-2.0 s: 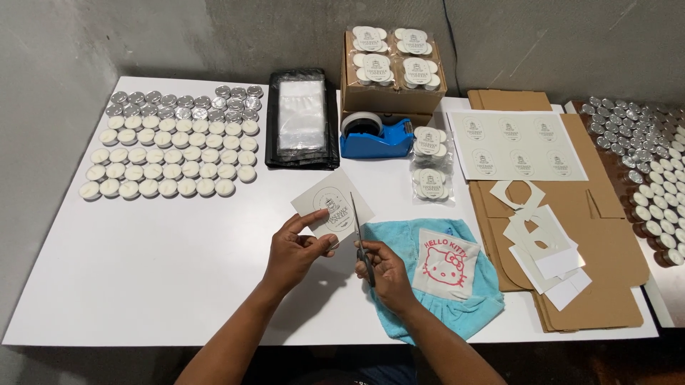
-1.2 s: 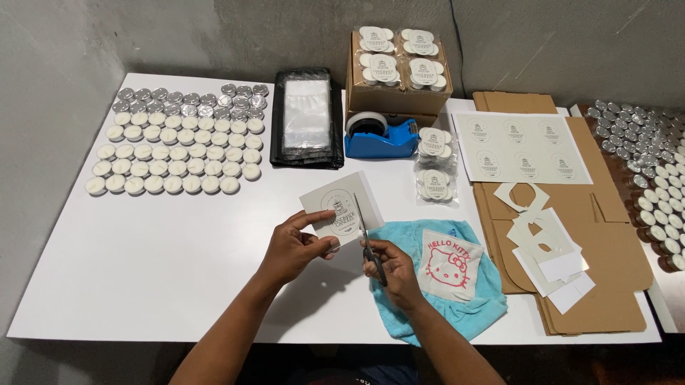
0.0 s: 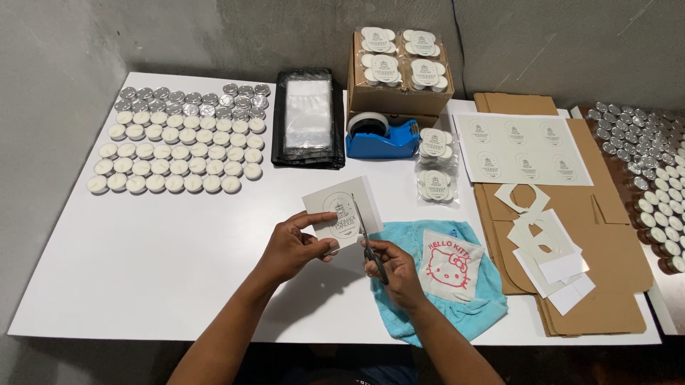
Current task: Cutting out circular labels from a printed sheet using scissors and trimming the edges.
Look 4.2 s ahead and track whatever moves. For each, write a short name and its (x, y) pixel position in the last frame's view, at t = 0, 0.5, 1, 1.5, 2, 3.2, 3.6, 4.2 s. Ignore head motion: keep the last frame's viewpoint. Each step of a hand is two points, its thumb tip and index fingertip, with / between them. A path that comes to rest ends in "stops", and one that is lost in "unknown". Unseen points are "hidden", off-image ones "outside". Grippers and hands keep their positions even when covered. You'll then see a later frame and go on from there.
oval printed label: (342, 215) (339, 216) (346, 221) (350, 224) (349, 225) (349, 231) stops
square paper label border: (352, 185) (350, 186) (354, 193) (355, 197) (354, 197) (368, 207) (369, 209) (370, 213)
left hand: (336, 244)/(336, 215) (334, 246)/(334, 216) (339, 252)/(340, 222) (342, 255)/(343, 225) (341, 256)/(343, 227) (339, 259)/(344, 230) stops

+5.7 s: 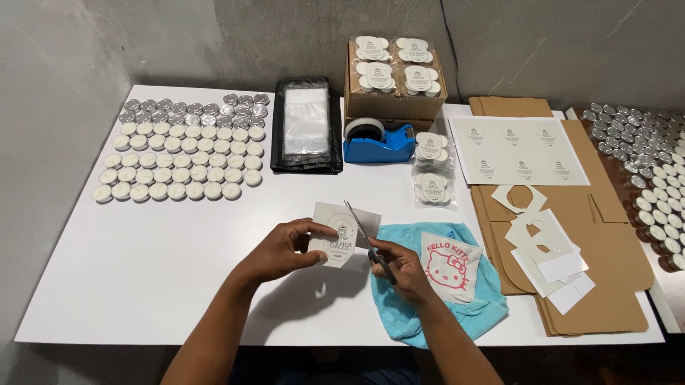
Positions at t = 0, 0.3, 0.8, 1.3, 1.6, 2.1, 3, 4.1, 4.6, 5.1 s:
square paper label border: (366, 219) (371, 217) (371, 221) (368, 222) (366, 224) (366, 224) (358, 225) (346, 202) stops
left hand: (327, 260)/(335, 235) (340, 242)/(330, 214) (341, 246)/(335, 215) (335, 244)/(333, 214) (332, 246)/(334, 214) (332, 246)/(335, 214) (328, 251)/(334, 220) (343, 238)/(332, 212) stops

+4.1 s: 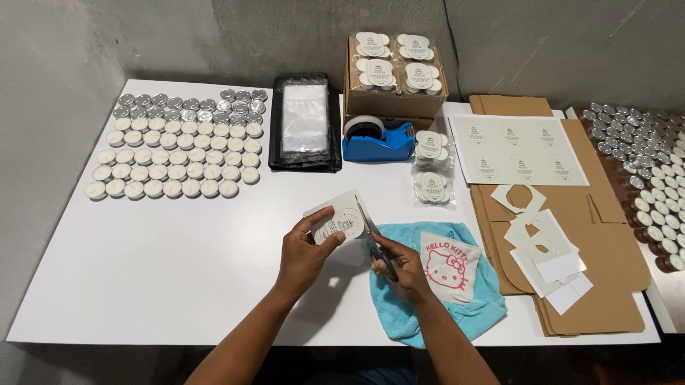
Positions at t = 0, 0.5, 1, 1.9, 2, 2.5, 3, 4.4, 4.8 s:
square paper label border: (346, 201) (344, 200) (345, 203) (343, 207) (343, 208) (355, 208) (356, 211) (364, 204) (364, 207)

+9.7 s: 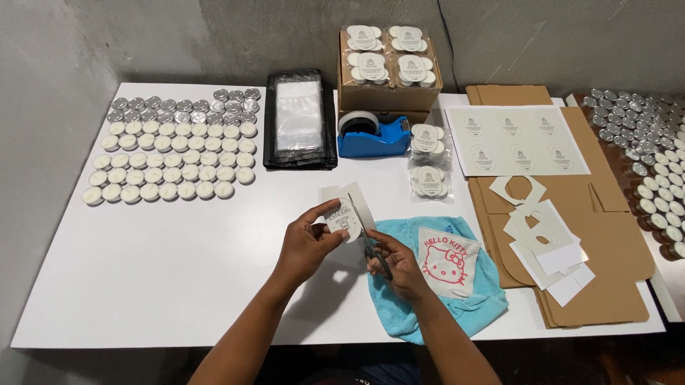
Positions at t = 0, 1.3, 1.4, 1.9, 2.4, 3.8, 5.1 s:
square paper label border: (355, 195) (363, 202) (363, 202) (361, 206) (364, 203) (361, 210) (359, 212)
left hand: (346, 236)/(337, 206) (350, 247)/(346, 213) (349, 246)/(345, 213) (341, 248)/(341, 215) (344, 234)/(338, 214) (332, 241)/(333, 216) (327, 241)/(333, 216)

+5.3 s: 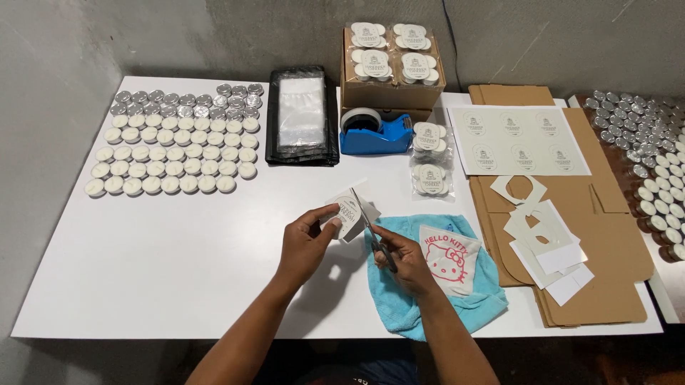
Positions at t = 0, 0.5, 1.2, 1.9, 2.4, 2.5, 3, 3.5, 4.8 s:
scissors: (374, 232) (376, 233) (376, 233) (373, 235) (372, 236) (372, 236) (370, 236) (370, 235) (472, 234)
oval printed label: (342, 216) (344, 219) (342, 219) (339, 221) (338, 224) (338, 224) (334, 227) (336, 228) (271, 210)
square paper label border: (365, 204) (359, 190) (361, 191) (358, 194) (357, 198) (357, 199) (357, 204) (359, 220) (345, 227)
left hand: (338, 226)/(337, 210) (347, 231)/(342, 209) (345, 232)/(342, 210) (340, 237)/(343, 212) (337, 238)/(342, 214) (337, 238)/(341, 214) (332, 241)/(339, 218) (333, 240)/(341, 218) (266, 215)/(265, 203)
right hand: (375, 254)/(374, 227) (377, 255)/(374, 226) (378, 254)/(375, 226) (378, 257)/(375, 230) (376, 258)/(371, 230) (378, 258)/(372, 230) (375, 262)/(369, 231) (374, 260)/(370, 231) (473, 244)/(470, 236)

